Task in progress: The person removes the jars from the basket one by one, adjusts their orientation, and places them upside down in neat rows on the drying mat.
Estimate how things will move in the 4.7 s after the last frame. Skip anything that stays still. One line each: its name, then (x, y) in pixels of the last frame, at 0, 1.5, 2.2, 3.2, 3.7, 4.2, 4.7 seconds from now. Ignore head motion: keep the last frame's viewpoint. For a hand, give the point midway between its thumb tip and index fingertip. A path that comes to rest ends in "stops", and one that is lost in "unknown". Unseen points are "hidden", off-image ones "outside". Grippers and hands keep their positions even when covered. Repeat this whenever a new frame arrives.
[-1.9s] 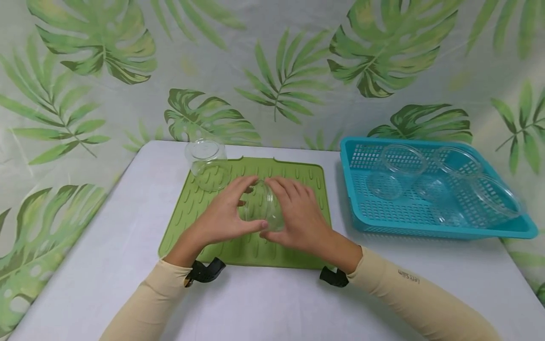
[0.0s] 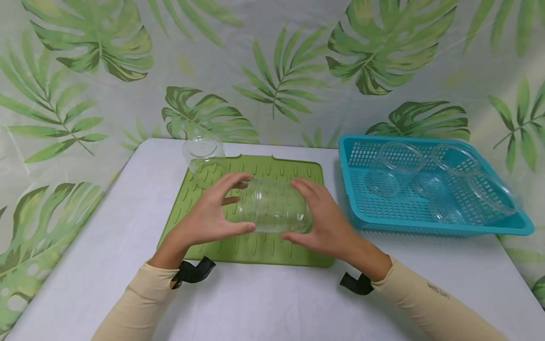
clear plastic jar: (274, 205) (280, 191) (283, 190) (315, 178) (321, 169) (315, 168) (311, 165)
left hand: (258, 200) (257, 186) (253, 198) (190, 235) (192, 243) stops
right hand: (289, 209) (310, 187) (317, 182) (339, 172) (340, 160) (332, 156) (324, 152)

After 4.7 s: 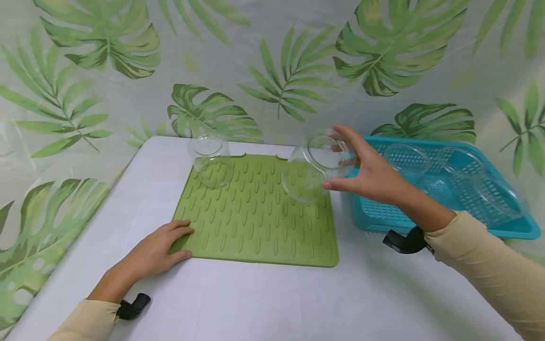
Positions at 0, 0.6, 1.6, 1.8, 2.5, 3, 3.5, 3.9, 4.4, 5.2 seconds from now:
clear plastic jar: (317, 165) (300, 160) (269, 160) (264, 161) (265, 161) (264, 160) (262, 159) stops
right hand: (330, 153) (307, 146) (275, 147) (271, 147) (270, 147) (270, 146) (269, 145) (266, 147) stops

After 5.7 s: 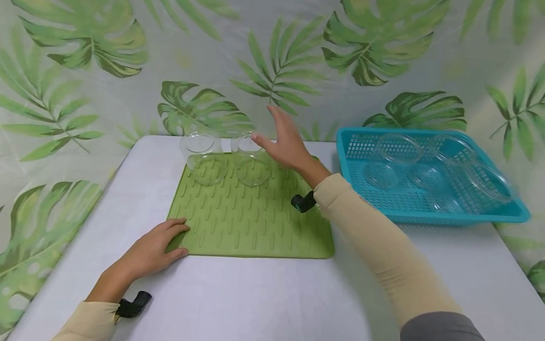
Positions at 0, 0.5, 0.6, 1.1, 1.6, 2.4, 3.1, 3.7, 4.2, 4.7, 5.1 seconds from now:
clear plastic jar: (392, 161) (392, 161) (392, 161) (392, 161) (392, 161) (392, 161) (386, 161) (386, 161) (386, 161) (388, 155) (391, 146)
right hand: (265, 119) (302, 109) (316, 109) (371, 98) (386, 106) (395, 145) (393, 149) (393, 151) (395, 151) (400, 140) (403, 133)

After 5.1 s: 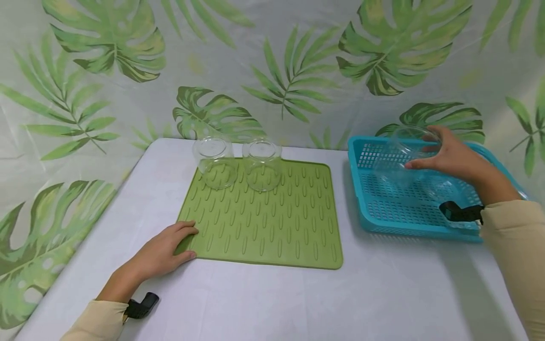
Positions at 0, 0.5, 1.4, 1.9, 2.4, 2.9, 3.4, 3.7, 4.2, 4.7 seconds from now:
clear plastic jar: (406, 156) (411, 144) (383, 135) (349, 144) (315, 165) (306, 182) (302, 186) (302, 186) stops
right hand: (418, 143) (419, 131) (387, 121) (350, 131) (317, 153) (303, 170) (300, 176) (300, 178) (297, 179) (294, 181)

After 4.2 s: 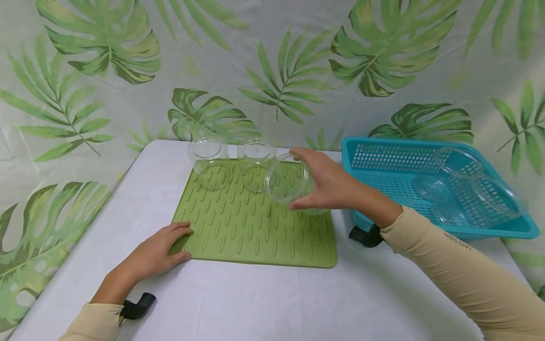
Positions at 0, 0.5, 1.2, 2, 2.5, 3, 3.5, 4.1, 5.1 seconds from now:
clear plastic jar: (295, 184) (293, 184) (291, 184) (286, 188) (284, 190) (280, 191) (281, 194) (285, 197) (287, 189)
left hand: (198, 240) (200, 212) (259, 182) (284, 184) (287, 187) (283, 189) (275, 192) (268, 190) (261, 180)
right hand: (292, 177) (289, 180) (290, 182) (285, 186) (282, 189) (283, 192) (291, 195) (300, 198) (310, 185)

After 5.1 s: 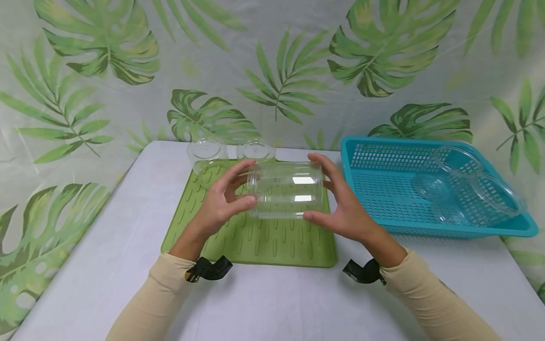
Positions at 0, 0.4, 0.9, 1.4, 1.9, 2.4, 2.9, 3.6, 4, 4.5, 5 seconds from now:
clear plastic jar: (286, 189) (287, 184) (285, 186) (300, 191) (324, 187) (342, 169) (334, 155) (305, 151) (306, 156) (303, 165) (301, 168)
left hand: (260, 180) (261, 177) (259, 178) (236, 216) (206, 227) (198, 238) stops
right hand: (309, 185) (322, 177) (320, 177) (332, 178) (345, 172) (357, 155) (343, 139) (309, 134) (310, 139) (305, 148) (303, 154)

